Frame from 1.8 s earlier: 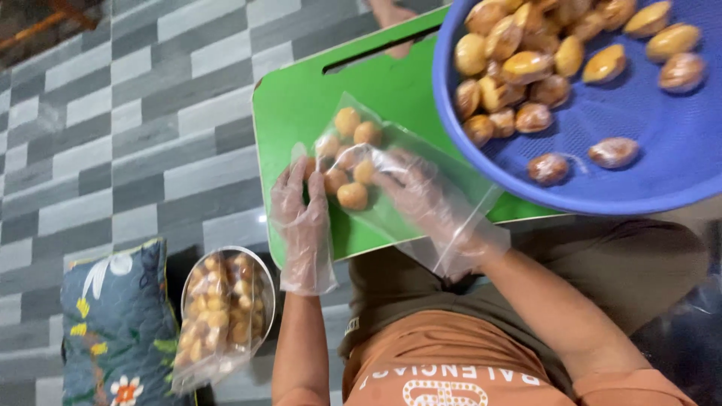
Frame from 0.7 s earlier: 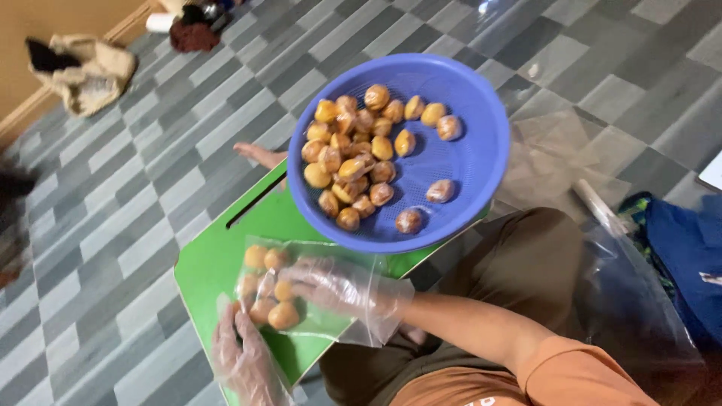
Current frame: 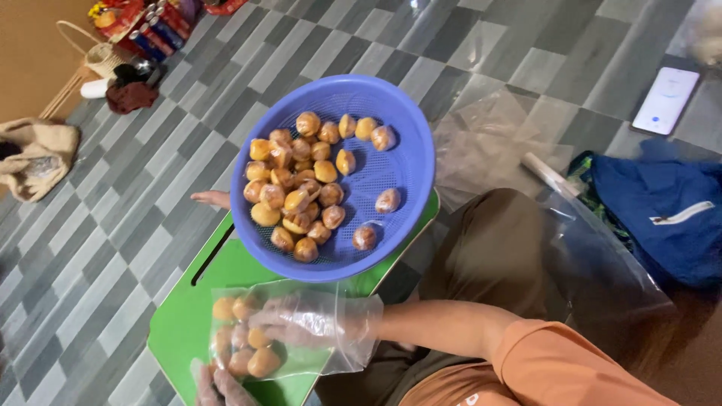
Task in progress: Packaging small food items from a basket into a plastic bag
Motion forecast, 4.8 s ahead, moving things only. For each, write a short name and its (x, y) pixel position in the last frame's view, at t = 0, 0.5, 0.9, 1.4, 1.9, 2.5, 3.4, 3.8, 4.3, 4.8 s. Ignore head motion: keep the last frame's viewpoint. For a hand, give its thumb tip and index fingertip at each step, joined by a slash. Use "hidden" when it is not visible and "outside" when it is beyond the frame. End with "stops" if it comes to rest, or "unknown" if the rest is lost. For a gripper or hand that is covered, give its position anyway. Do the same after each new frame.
clear plastic zip bag: (284, 330) (283, 330) (283, 328) (284, 325) (280, 324) (287, 315) (292, 313) (290, 314) (291, 316) (301, 309)
left hand: (221, 373)/(204, 366) (222, 374)/(206, 368) (223, 373)/(205, 367) (223, 368)/(206, 363) (218, 368)/(204, 362) (230, 360)/(211, 352) (234, 356)/(217, 349) stops
right hand: (272, 331)/(261, 328) (280, 326)/(264, 320) (278, 315)/(260, 313) (264, 331)/(249, 322) (262, 330)/(248, 321) (274, 322)/(255, 311) (271, 323)/(266, 319) (273, 324)/(260, 315) (271, 327)/(259, 321) (305, 280)/(285, 286)

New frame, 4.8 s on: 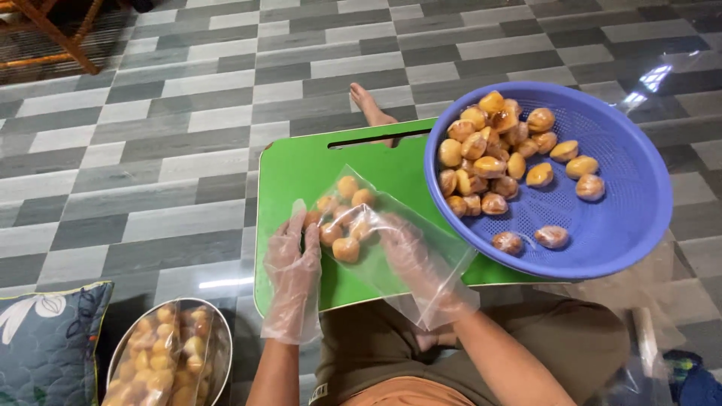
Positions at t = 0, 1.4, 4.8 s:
left hand: (317, 229)/(305, 212) (327, 214)/(318, 201) (316, 218)/(307, 202)

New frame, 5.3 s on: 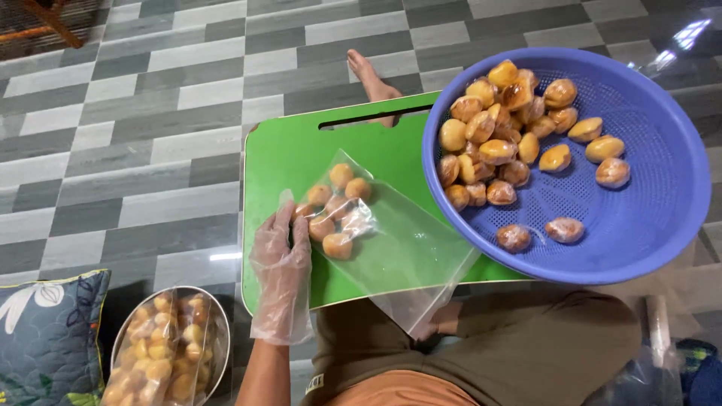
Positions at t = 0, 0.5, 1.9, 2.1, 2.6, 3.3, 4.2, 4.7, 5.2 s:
brown wrapped pastry: (564, 230) (564, 230) hidden hidden (377, 203) (384, 204) (376, 208) stops
clear plastic zip bag: (384, 239) (384, 237) (383, 236) (384, 240) (385, 231) (370, 233) (387, 240) stops
left hand: (305, 222)/(294, 202) (305, 220)/(295, 202) (300, 220)/(289, 202) (301, 221)/(291, 205) (304, 218)/(290, 200) (285, 213)/(275, 198) (308, 226)/(298, 209) stops

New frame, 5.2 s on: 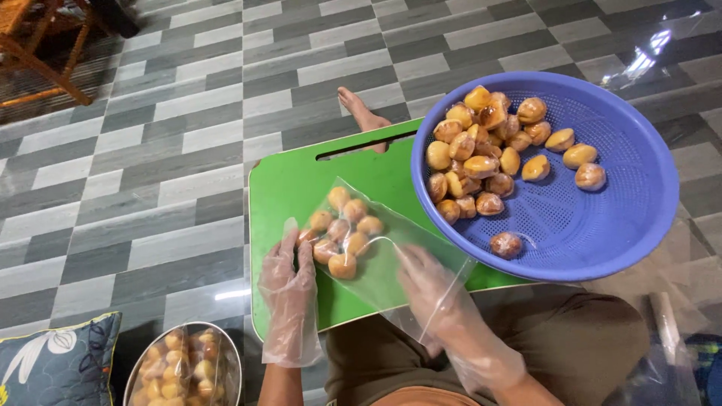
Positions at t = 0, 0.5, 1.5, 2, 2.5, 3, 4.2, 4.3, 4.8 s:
yellow wrapped pastry: (481, 167) (481, 167) (523, 187) (475, 324) (403, 298) (356, 283) (359, 277) stops
right hand: (404, 277)/(398, 255) (551, 234)/(537, 221) (509, 201)/(501, 173) (471, 343)/(460, 310) (404, 316)/(389, 277) (367, 301)/(349, 264) (386, 295)/(368, 255) (399, 297)/(392, 264) (411, 294)/(409, 279)

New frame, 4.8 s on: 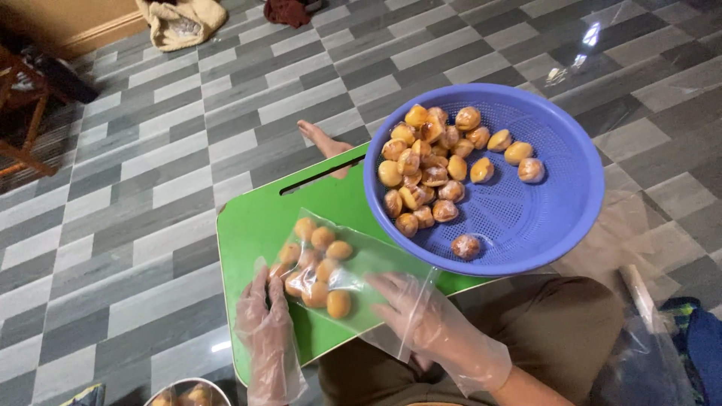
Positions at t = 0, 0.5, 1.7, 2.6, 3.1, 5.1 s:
clear plastic zip bag: (354, 280) (348, 285) (338, 289) (338, 283) (344, 284) (368, 312)
left hand: (280, 284)/(267, 270) (270, 285)/(260, 273) (258, 294)/(250, 283) (271, 298)/(246, 274) (279, 302)/(255, 281) (282, 285)/(301, 256)
right hand: (380, 315)/(376, 300) (377, 310)/(366, 295) (405, 321)/(373, 292) (362, 327)/(357, 285) (385, 318)/(369, 302) (434, 246)/(439, 232)

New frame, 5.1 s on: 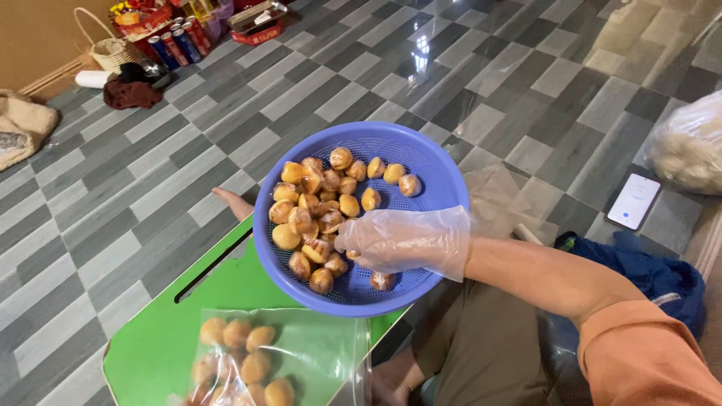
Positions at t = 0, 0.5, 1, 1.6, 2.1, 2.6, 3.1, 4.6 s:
golden-brown wrapped pastry: hidden hidden hidden hidden hidden (357, 229) (409, 363) (304, 345)
clear plastic zip bag: (288, 359) (286, 355) (286, 356) (287, 356) (286, 356) (293, 353) (298, 342) (296, 347)
left hand: (189, 376)/(194, 340) (207, 360)/(217, 333) (207, 362)/(213, 340) (207, 363)/(215, 335) (205, 365)/(212, 336) (228, 395)/(213, 379) (235, 389)/(209, 376) (238, 394)/(211, 383)
right hand: (354, 262)/(352, 249) (349, 254)/(341, 248) (351, 256)/(344, 250) (355, 252)/(342, 242) (350, 248)/(350, 245) (355, 236)/(336, 231) (419, 387)/(392, 363) (306, 347)/(290, 338)

